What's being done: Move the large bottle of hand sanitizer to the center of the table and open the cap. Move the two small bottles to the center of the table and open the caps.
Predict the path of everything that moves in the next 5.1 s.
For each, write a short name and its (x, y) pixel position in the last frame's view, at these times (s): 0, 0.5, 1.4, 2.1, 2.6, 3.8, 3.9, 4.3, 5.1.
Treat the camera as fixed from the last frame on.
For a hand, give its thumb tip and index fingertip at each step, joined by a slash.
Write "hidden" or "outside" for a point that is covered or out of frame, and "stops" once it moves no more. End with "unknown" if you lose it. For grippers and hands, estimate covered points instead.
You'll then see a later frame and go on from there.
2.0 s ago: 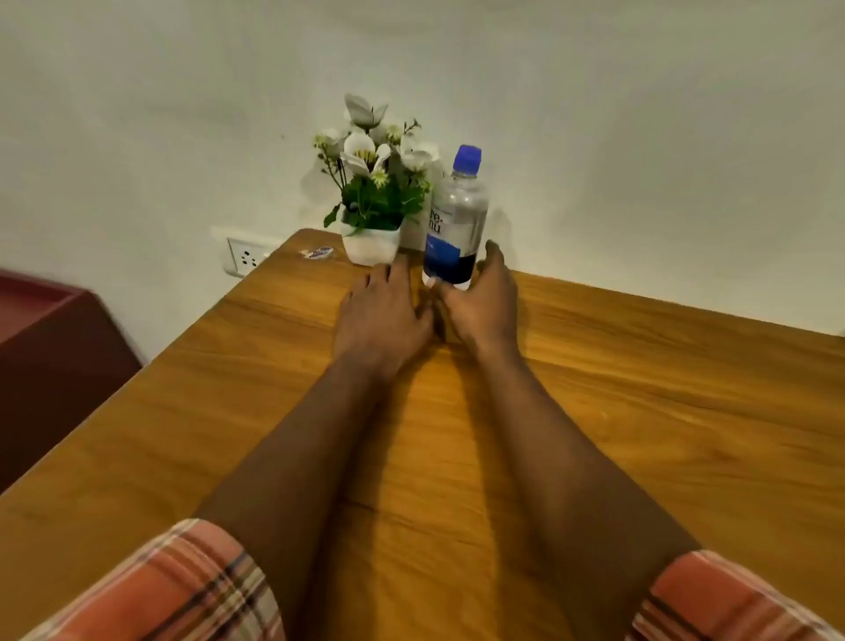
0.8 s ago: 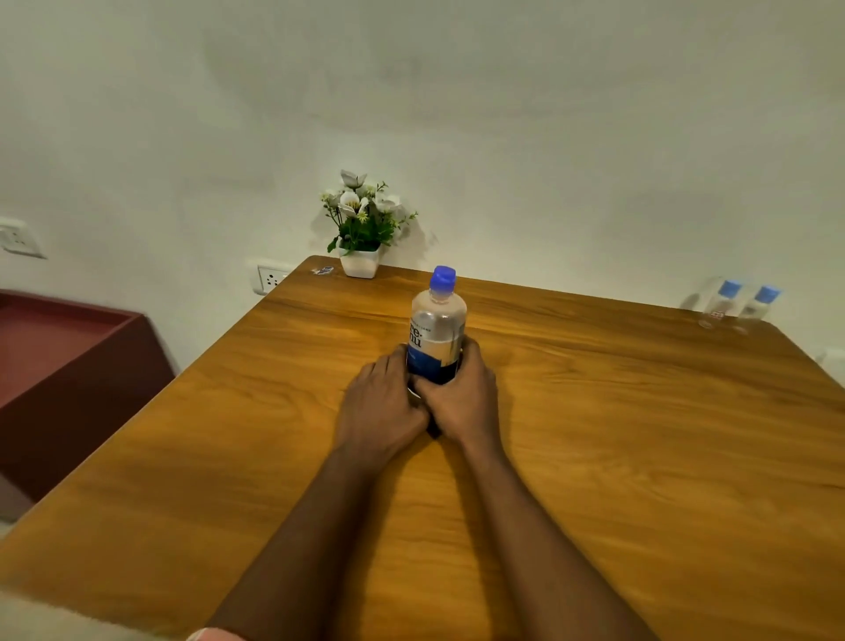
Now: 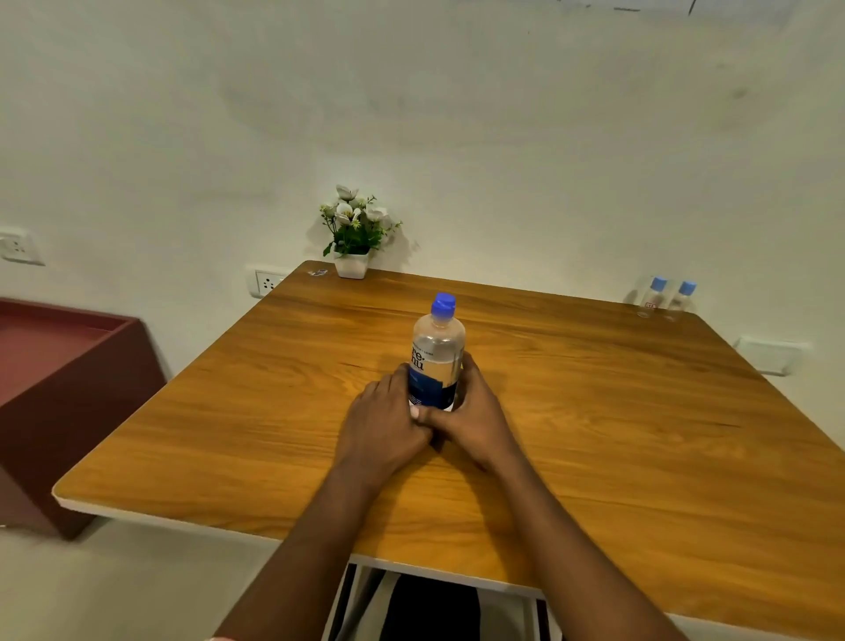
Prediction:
dark blue cap: (444, 305) (442, 305) (443, 308) (444, 309) (455, 300) (462, 386) stops
left hand: (432, 418)/(411, 365) (447, 402)/(402, 354) (445, 402)/(408, 355) (445, 402)/(404, 355) (444, 399)/(406, 356) (438, 398)/(395, 346) (436, 405)/(387, 346) (437, 441)/(413, 386) (609, 392)/(597, 373)
right hand: (408, 408)/(446, 347) (420, 283)/(449, 297) (408, 295)/(450, 297) (426, 307)/(444, 303) (456, 313)/(445, 292) (455, 395)/(477, 348) (456, 399)/(481, 346) (493, 409)/(511, 361) (654, 389)/(672, 369)

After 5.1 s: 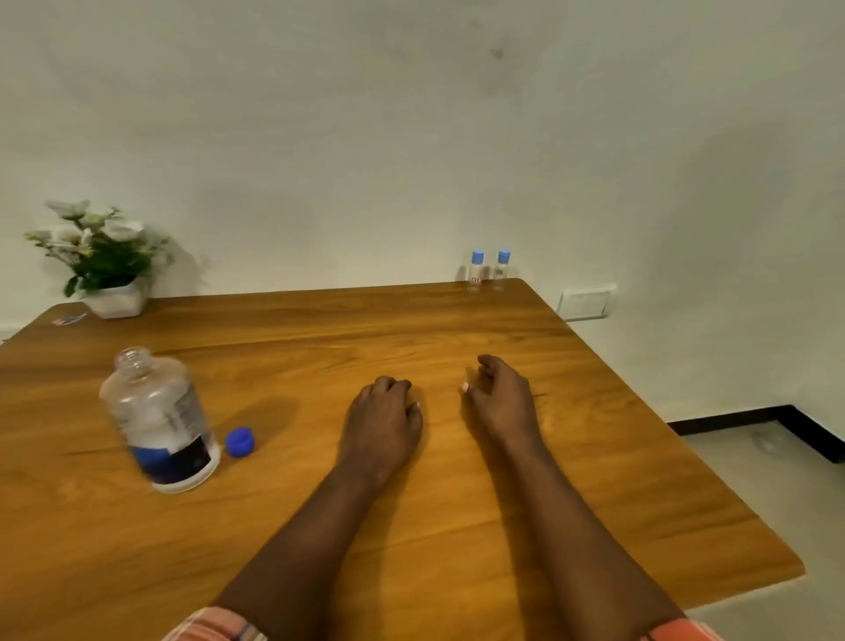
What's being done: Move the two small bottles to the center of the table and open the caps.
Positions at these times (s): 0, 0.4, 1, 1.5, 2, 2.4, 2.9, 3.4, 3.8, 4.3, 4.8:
small clear bottle with red label: (475, 278) (475, 278) (471, 277) (463, 289) (436, 359) (400, 428) (384, 429) (367, 444) (373, 447) (366, 447) (366, 446)
light blue cap: (478, 258) (478, 258) (474, 258) (465, 267) (439, 330) (399, 396) (392, 398) (401, 437) (408, 439) (401, 447) (403, 446)
left hand: (417, 400)/(407, 379) (439, 346)/(430, 338) (450, 304)/(435, 296) (443, 310)/(431, 305) (419, 375)/(406, 356) (387, 449)/(366, 412) (384, 461)/(372, 413) (366, 455)/(363, 413) (362, 456)/(359, 420) (350, 452)/(352, 415) (350, 453)/(352, 416)
right hand: (466, 381)/(483, 354) (462, 329)/(479, 308) (462, 286)/(474, 282) (456, 293)/(466, 289) (429, 369)/(441, 357) (389, 442)/(407, 421) (372, 449)/(383, 439) (412, 407)/(404, 436) (411, 435)/(406, 413) (417, 438)/(418, 429) (412, 448)/(414, 428)

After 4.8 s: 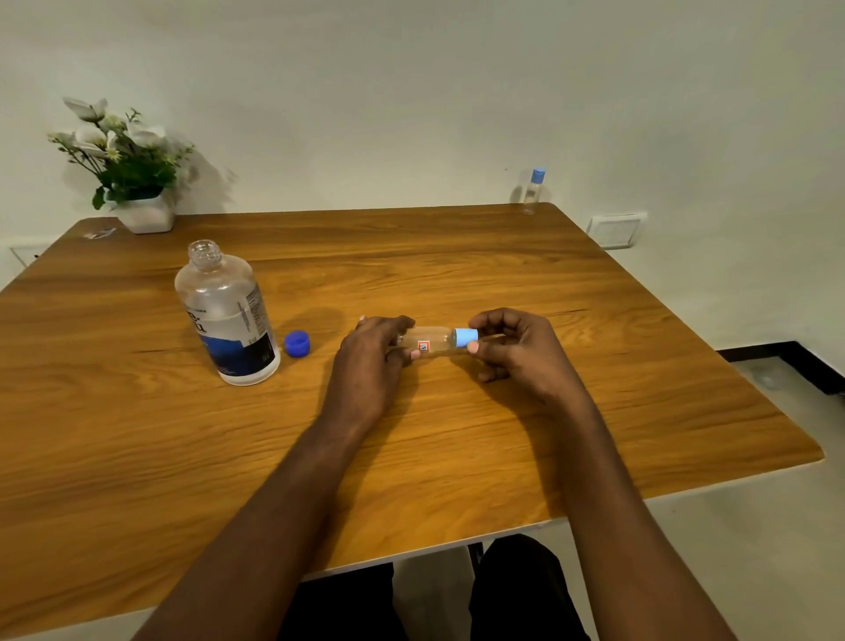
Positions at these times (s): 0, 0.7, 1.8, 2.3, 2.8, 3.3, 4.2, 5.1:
small clear bottle with red label: (426, 341) (434, 337) (406, 328) (399, 323) stops
light blue cap: (466, 338) (472, 335) (458, 333) (441, 335) stops
left hand: (411, 348)/(411, 315) (417, 342)/(420, 315) (419, 338)/(400, 317) (409, 335)/(384, 309) (393, 356)/(362, 314) (461, 395)/(455, 361) (533, 270)/(524, 259) (522, 223)/(511, 220)
right hand: (468, 344)/(469, 327) (471, 347)/(476, 329) (450, 344)/(457, 312) (431, 347)/(441, 327) (437, 326)/(458, 315) (477, 345)/(477, 333) (561, 260)/(572, 246) (520, 207)/(531, 204)

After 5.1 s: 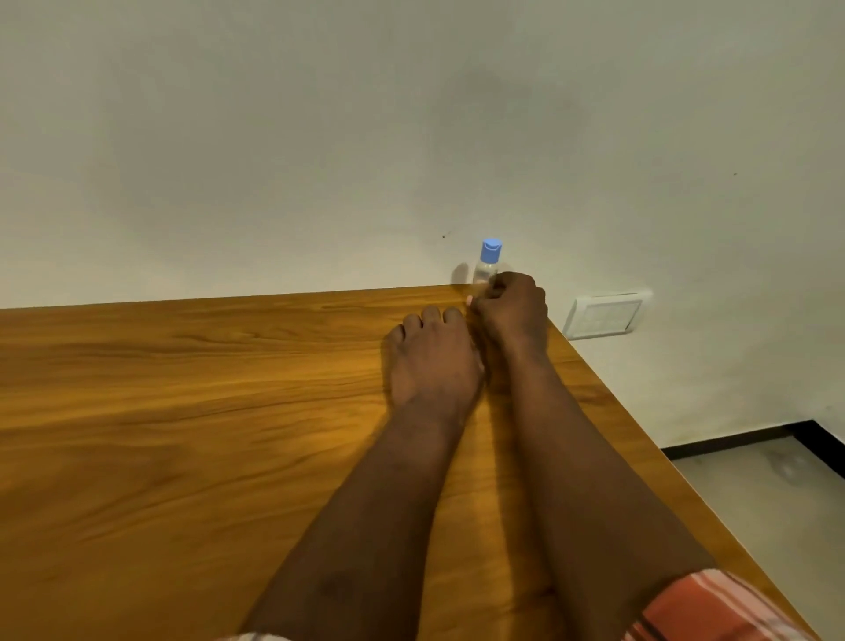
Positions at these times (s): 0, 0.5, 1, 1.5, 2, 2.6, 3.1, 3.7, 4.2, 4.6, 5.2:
small clear bottle: (482, 280) (498, 339) (532, 624) outside hidden hidden hidden hidden outside outside hidden
light blue cap: (491, 250) (510, 307) (566, 572) outside hidden hidden hidden outside outside outside outside
left hand: (465, 332)/(449, 321) (482, 389)/(467, 374) outside/(460, 585) outside outside outside unknown
right hand: (468, 293)/(486, 287) (478, 349)/(495, 344) (489, 611)/(511, 597) outside unknown

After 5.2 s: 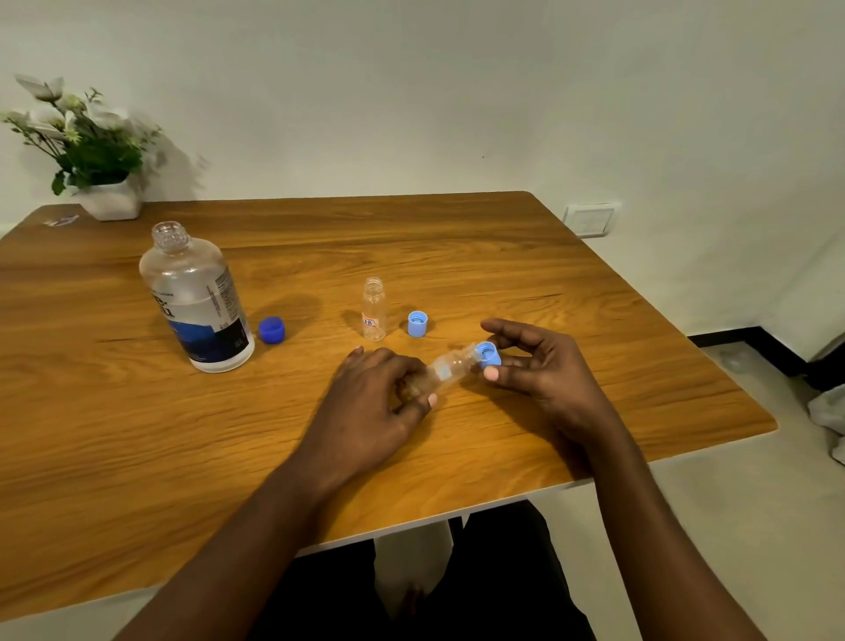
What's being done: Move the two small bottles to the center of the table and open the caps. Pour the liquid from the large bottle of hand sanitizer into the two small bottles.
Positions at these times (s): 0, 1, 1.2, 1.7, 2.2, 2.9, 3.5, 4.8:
small clear bottle: (444, 370) (411, 354) (415, 355) (417, 361) (417, 360) (408, 356) (337, 346) (310, 329)
light blue cap: (487, 354) (474, 328) (473, 331) stops
left hand: (434, 389)/(428, 361) (415, 369)/(399, 336) (422, 371)/(407, 344) (425, 381)/(407, 344) (407, 386)/(390, 341) (348, 411)/(333, 370) (237, 378)/(207, 366) (233, 338)/(171, 271)
right hand: (482, 375)/(484, 324) (469, 336)/(477, 308) (466, 340)/(481, 301) (463, 346)/(491, 300) (458, 359)/(467, 329) (393, 376)/(398, 341) (318, 369)/(332, 329) (304, 357)/(304, 310)

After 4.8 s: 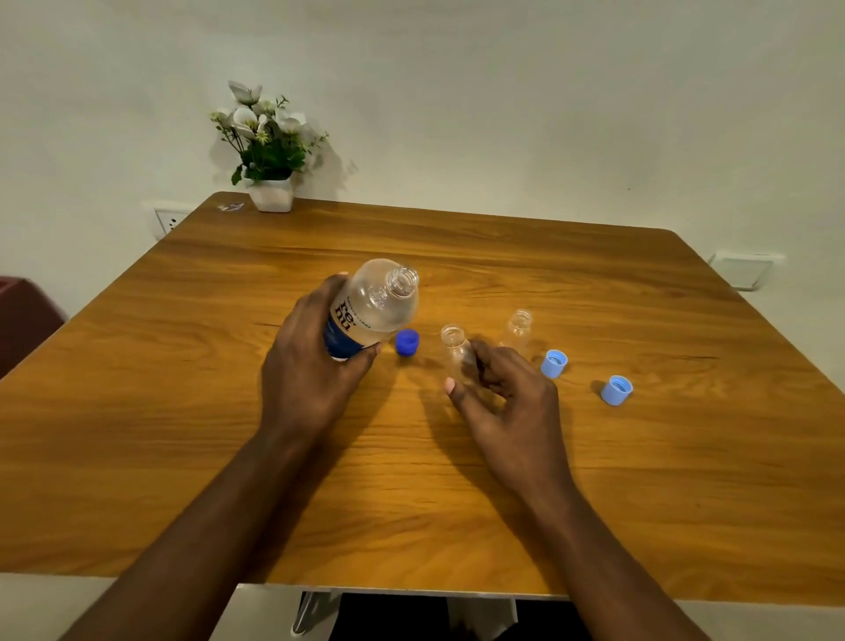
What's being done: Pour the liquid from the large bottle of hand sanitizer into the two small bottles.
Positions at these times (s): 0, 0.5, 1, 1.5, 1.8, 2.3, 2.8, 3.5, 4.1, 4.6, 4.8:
small clear bottle: (461, 354) (457, 361) (457, 363) (457, 365) (455, 367) stops
left hand: (379, 347)/(341, 274) (368, 353)/(356, 284) (363, 353)/(358, 286) (353, 349)/(353, 282) (355, 348)/(352, 281) (353, 345)/(352, 281) (344, 337)/(351, 278) (339, 332)/(347, 277) stops
right hand: (449, 381)/(459, 334) (450, 383)/(461, 332) (450, 386)/(461, 335) (452, 387)/(461, 337) (452, 390)/(455, 346) (453, 390)/(454, 345) (452, 391)/(451, 351) stops

